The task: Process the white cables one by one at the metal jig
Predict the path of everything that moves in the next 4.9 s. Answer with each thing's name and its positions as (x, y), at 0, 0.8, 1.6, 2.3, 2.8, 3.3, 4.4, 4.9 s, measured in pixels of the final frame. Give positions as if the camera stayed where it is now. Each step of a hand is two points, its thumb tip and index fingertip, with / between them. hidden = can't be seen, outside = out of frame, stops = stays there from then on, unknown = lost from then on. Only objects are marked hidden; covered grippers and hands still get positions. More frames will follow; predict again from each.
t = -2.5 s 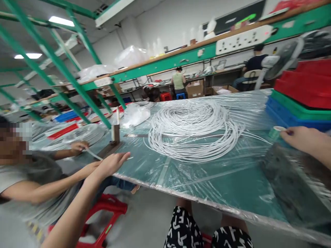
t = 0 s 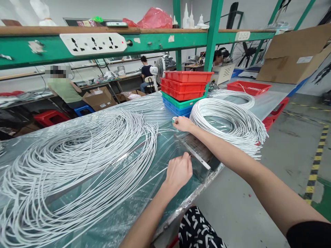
white cable: (122, 203) (123, 202) (123, 204) (125, 204) (125, 204) (124, 201) hidden (146, 222)
left hand: (187, 158)/(188, 163) (185, 157)/(187, 162) (185, 158)/(187, 163) (185, 158)/(187, 163) (185, 158)/(187, 163) (185, 158)/(187, 163) outside unknown

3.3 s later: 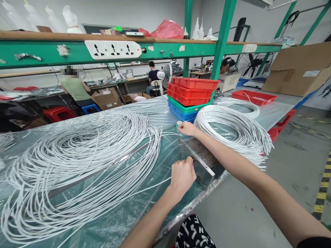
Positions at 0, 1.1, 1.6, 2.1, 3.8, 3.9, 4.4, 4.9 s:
white cable: (127, 200) hidden (147, 224) outside hidden hidden hidden hidden
white cable: hidden hidden hidden hidden hidden hidden (77, 238) (126, 196)
left hand: (189, 162)/(191, 167) outside unknown

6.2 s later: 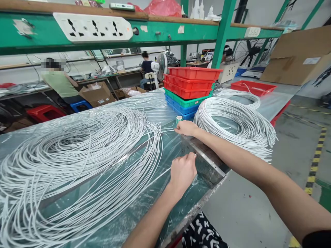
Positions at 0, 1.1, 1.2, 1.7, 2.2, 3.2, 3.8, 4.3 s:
white cable: (129, 205) (129, 202) (129, 204) (128, 204) (128, 206) (127, 206) (129, 203) (106, 223)
left hand: (193, 157)/(193, 162) (192, 157)/(193, 162) (192, 157)/(193, 162) (192, 157)/(193, 162) (192, 157)/(193, 162) (192, 157)/(193, 161) (192, 157)/(193, 162) (186, 153)/(186, 156)
right hand: (175, 130)/(179, 133) (172, 126)/(176, 130) (171, 128)/(176, 132) (169, 132)/(175, 135) (169, 134)/(174, 135) (169, 137)/(175, 138) stops

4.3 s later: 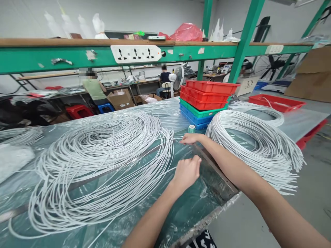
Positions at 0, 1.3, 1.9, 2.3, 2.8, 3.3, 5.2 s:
white cable: (122, 211) outside outside outside outside (55, 191) hidden
left hand: (198, 161)/(197, 164) (115, 199)/(115, 203) (107, 194)/(110, 202) (98, 147)/(92, 155) (54, 76)/(35, 71) (131, 161)/(129, 165) unknown
right hand: (179, 143)/(185, 145) (182, 152)/(189, 151) (182, 150)/(188, 151) (182, 149)/(187, 150) (180, 149)/(186, 150) (173, 148)/(178, 149) unknown

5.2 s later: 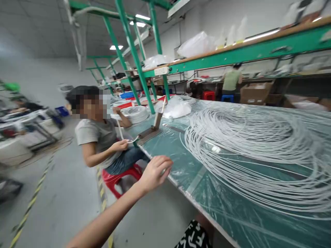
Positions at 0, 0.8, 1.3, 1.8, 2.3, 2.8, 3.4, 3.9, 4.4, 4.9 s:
white cable: (132, 141) (181, 154) (215, 163) (226, 163) (258, 188) (268, 195) (264, 191) (287, 199) (276, 195) (271, 191)

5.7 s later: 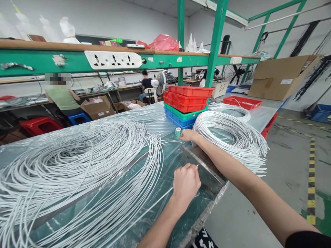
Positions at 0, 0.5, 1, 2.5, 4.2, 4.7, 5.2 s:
white cable: (137, 220) (138, 221) (132, 214) outside hidden hidden hidden
left hand: (194, 168)/(196, 175) (194, 168)/(195, 175) (184, 155)/(186, 158) outside unknown
right hand: (180, 138)/(182, 139) (180, 138)/(182, 139) (170, 133)/(172, 136) (172, 126)/(175, 135) unknown

